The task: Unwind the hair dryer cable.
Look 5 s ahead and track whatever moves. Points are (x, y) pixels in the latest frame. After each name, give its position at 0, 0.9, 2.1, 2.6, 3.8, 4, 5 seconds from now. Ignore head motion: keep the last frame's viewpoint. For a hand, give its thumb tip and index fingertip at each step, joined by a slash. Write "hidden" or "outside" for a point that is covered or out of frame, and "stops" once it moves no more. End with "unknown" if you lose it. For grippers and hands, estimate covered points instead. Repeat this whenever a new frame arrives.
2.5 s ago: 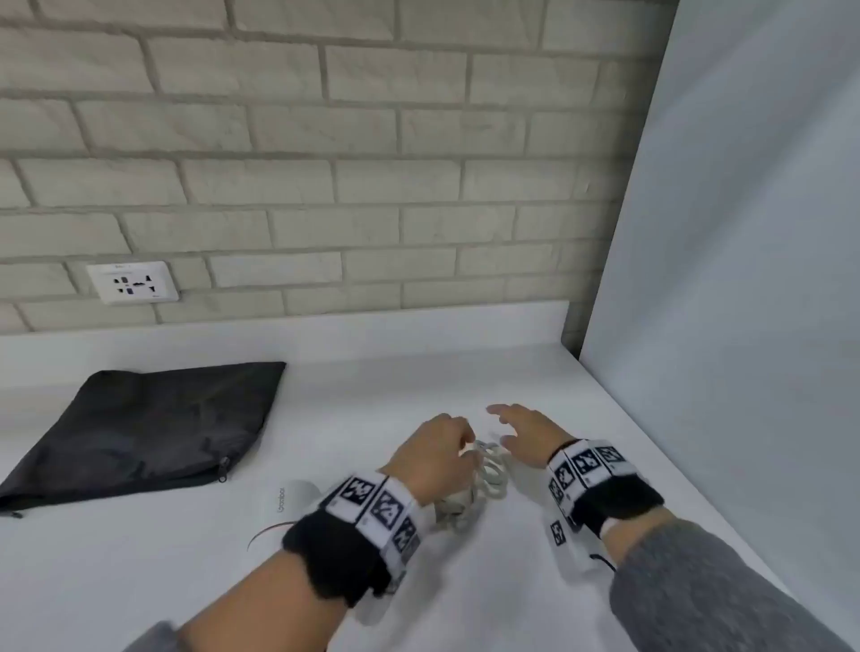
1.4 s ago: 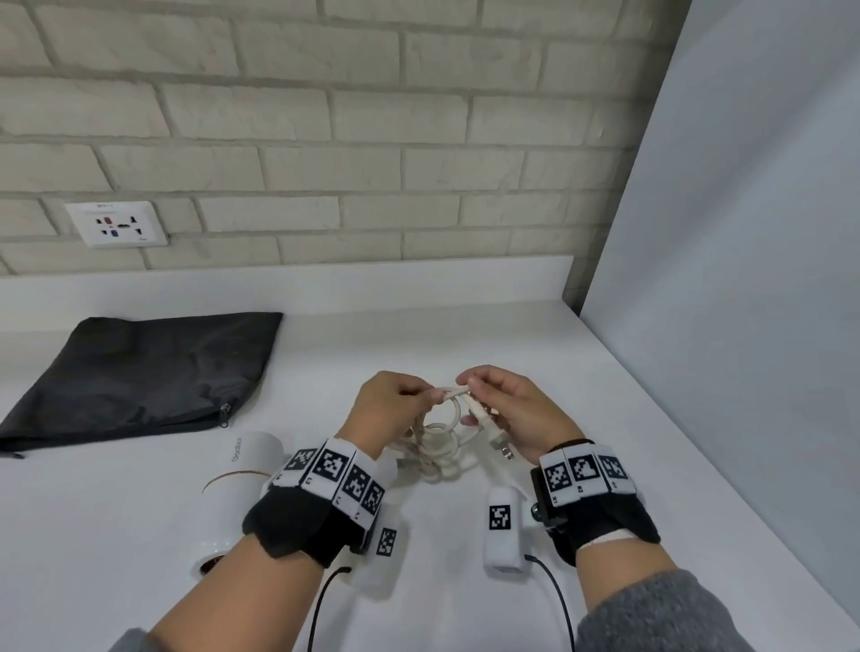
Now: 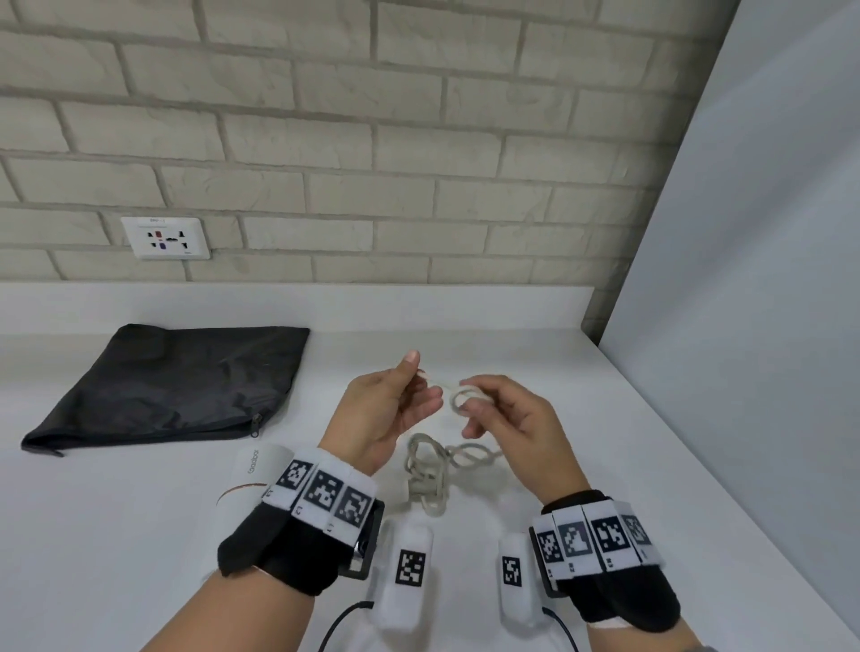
white hair dryer cable with plug: (437, 464) (469, 438) (446, 467) (440, 463) (457, 499) (453, 479) (439, 429)
left hand: (419, 350)/(429, 375) (455, 364)/(460, 386) (417, 313)/(425, 314) (408, 313)/(418, 306) (447, 411)/(458, 422) (411, 398)/(429, 408) (397, 353)/(383, 391)
right hand: (466, 404)/(460, 389) (514, 378)/(498, 392) (513, 423)/(523, 414) (449, 462)/(437, 461) (478, 436)/(467, 414) (485, 439)/(480, 445) (572, 388)/(563, 397)

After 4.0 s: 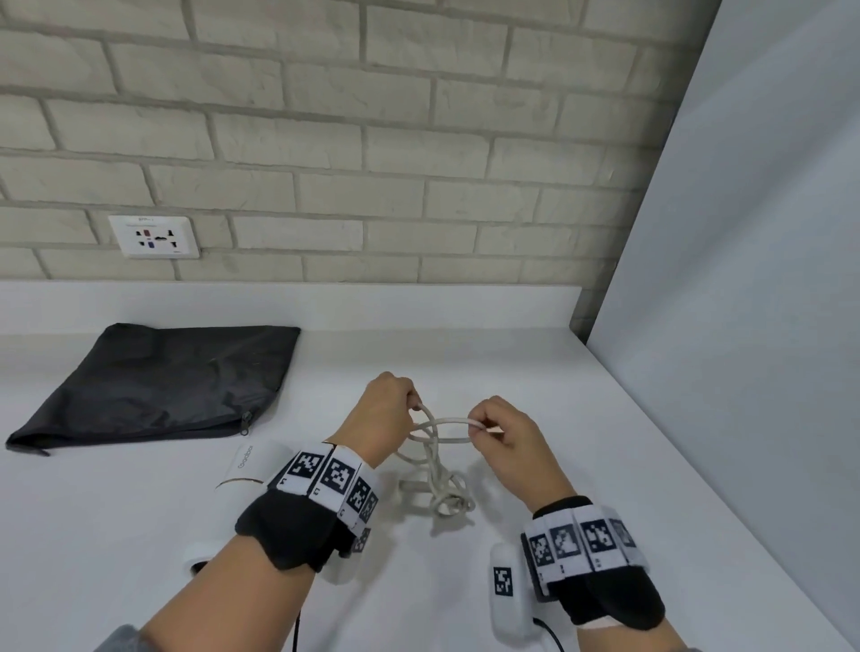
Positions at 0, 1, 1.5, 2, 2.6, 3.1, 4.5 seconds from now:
white hair dryer cable with plug: (441, 473) (426, 423) (437, 443) (429, 423) (427, 417) (433, 444) (415, 426)
left hand: (399, 395)/(418, 405) (386, 350)/(372, 387) (443, 364)/(425, 391) (393, 364)/(376, 398) (399, 348)/(405, 366) (441, 380)/(435, 375) (428, 421)/(420, 406)
right hand: (473, 434)/(467, 439) (555, 382)/(547, 391) (449, 417)/(441, 401) (632, 350)/(615, 357) (592, 417)/(565, 392) (440, 421)/(425, 406) (463, 393)/(427, 347)

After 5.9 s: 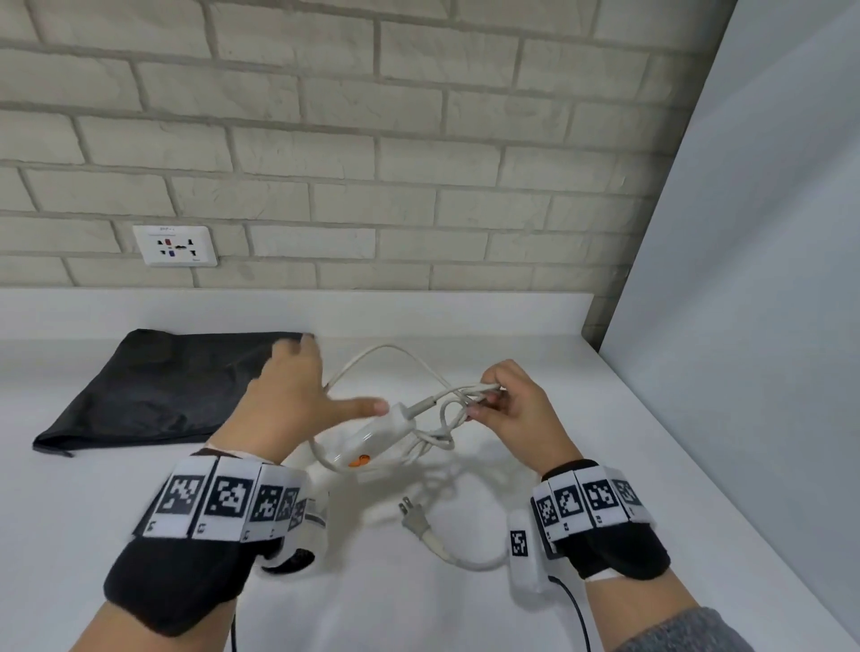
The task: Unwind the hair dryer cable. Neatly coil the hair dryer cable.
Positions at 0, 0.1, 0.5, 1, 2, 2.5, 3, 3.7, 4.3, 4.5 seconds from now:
white hair dryer: (329, 464) (335, 471) (337, 474) (339, 477) (356, 485) (430, 442) (449, 388) (449, 388) (434, 399) (449, 395)
white hair dryer cable with plug: (441, 419) (437, 424) (445, 431) (455, 462) (453, 431) (539, 394) (498, 430) (459, 451) (483, 499) (466, 495)
left hand: (386, 397)/(325, 361) (409, 347)/(374, 285) (434, 420)/(432, 380) (350, 300)/(353, 332) (350, 325)/(357, 365) (446, 495)/(442, 495) (482, 431)/(478, 438) (454, 453)/(442, 442) (459, 472)/(463, 476) (434, 461)/(440, 464)
right hand: (469, 408)/(486, 401) (465, 398)/(482, 396) (468, 395)/(487, 395) (481, 418)/(496, 419) (502, 409)/(517, 411) (575, 385)/(587, 396) (527, 426)/(546, 424) (464, 446)/(469, 446) (441, 412)/(431, 410) (457, 447)/(460, 461)

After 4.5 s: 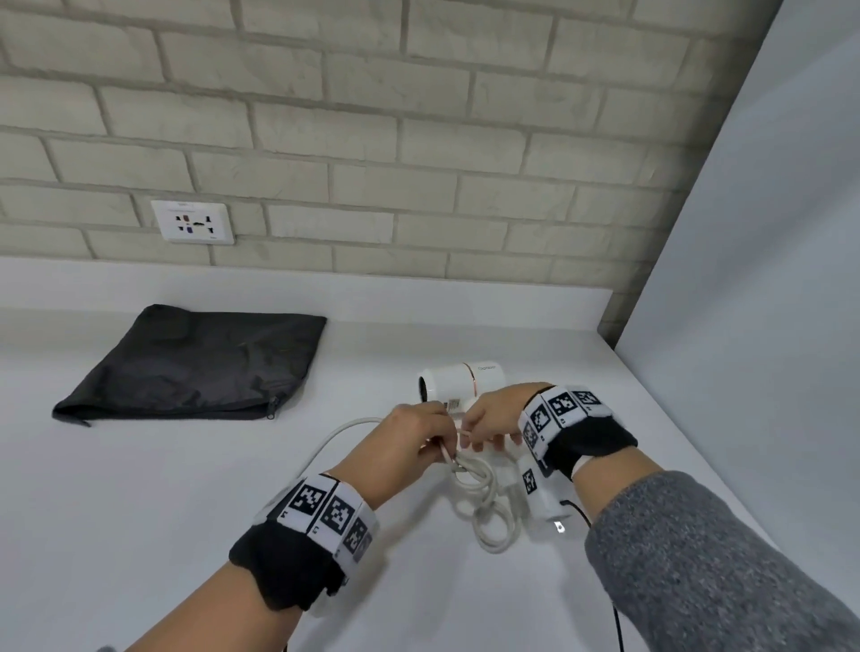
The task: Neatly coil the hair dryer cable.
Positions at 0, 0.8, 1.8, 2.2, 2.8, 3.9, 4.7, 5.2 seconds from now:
white hair dryer cable with plug: (477, 487) (473, 473) (471, 442) (484, 433) (451, 446) (439, 448) (437, 456) (470, 462)
left hand: (447, 451)/(453, 454) (448, 438)/(445, 426) (473, 386)/(474, 403) (460, 382)/(457, 399) (433, 375)/(425, 392) (423, 401)/(413, 418) (439, 390)/(429, 408) (433, 396)/(436, 408)
right hand: (470, 438)/(472, 452) (450, 432)/(451, 445) (511, 390)/(494, 415) (604, 377)/(597, 400) (571, 364)/(563, 373) (591, 341)/(581, 350) (523, 432)/(513, 374) (476, 428)/(462, 441)

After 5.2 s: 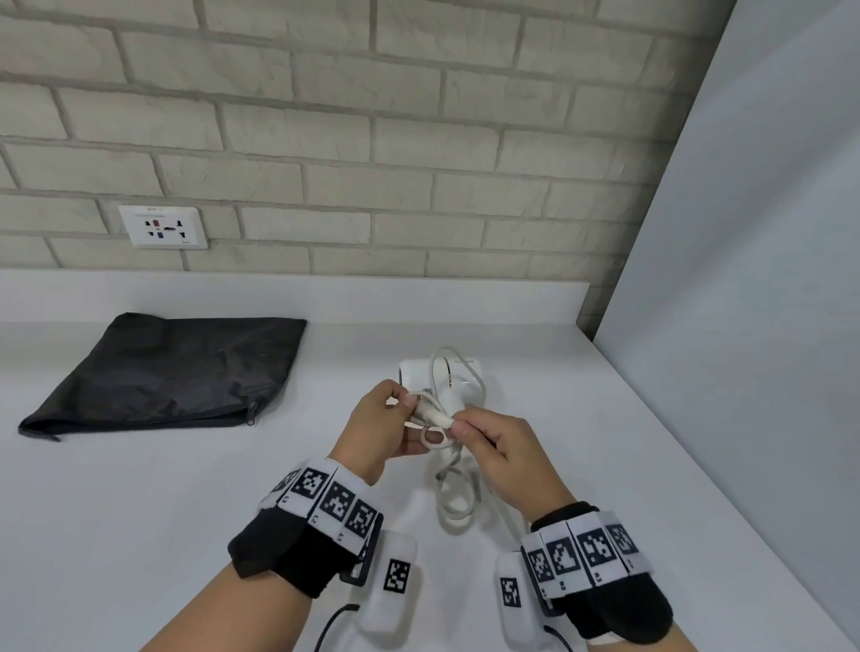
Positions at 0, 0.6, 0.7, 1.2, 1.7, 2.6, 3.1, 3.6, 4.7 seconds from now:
white hair dryer cable with plug: (450, 457) (437, 450) (424, 448) (430, 462) (454, 478) (442, 443) (444, 444) (438, 426) (467, 466)
left hand: (412, 394)/(415, 405) (402, 382)/(416, 394) (408, 383)/(421, 394) (447, 422)/(470, 411) (437, 393)/(434, 416) (444, 433)/(461, 417) (450, 458)/(451, 443) (423, 396)/(418, 414) (294, 340)/(310, 352)
right hand: (454, 423)/(441, 436) (519, 404)/(507, 433) (538, 395)/(523, 418) (462, 388)/(430, 362) (476, 391)/(475, 406) (462, 405)/(462, 420) (456, 424)/(446, 413) (473, 392)/(465, 400) (497, 425)/(499, 433)

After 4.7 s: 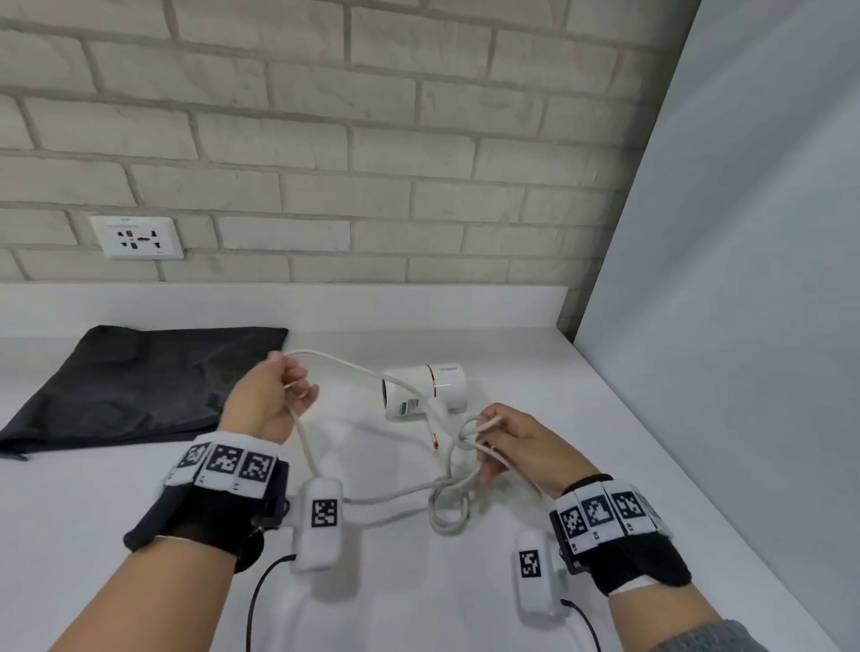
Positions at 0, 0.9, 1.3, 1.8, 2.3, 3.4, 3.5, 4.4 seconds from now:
white hair dryer cable with plug: (447, 470) (438, 466) (417, 474) (414, 477) (429, 488) (433, 481) (427, 481) (430, 431)
left hand: (272, 349)/(288, 361) (434, 405)/(435, 409) (436, 400)/(430, 422) (455, 414)/(441, 423) (438, 424)/(445, 429) (420, 447)/(410, 423) (448, 432)/(454, 414) (395, 386)/(394, 409)
right hand: (477, 429)/(478, 437) (475, 438)/(468, 424) (472, 423)/(463, 421) (440, 421)/(442, 385) (417, 418)/(419, 396) (466, 391)/(444, 383) (451, 398)/(427, 382) (493, 392)/(491, 402)

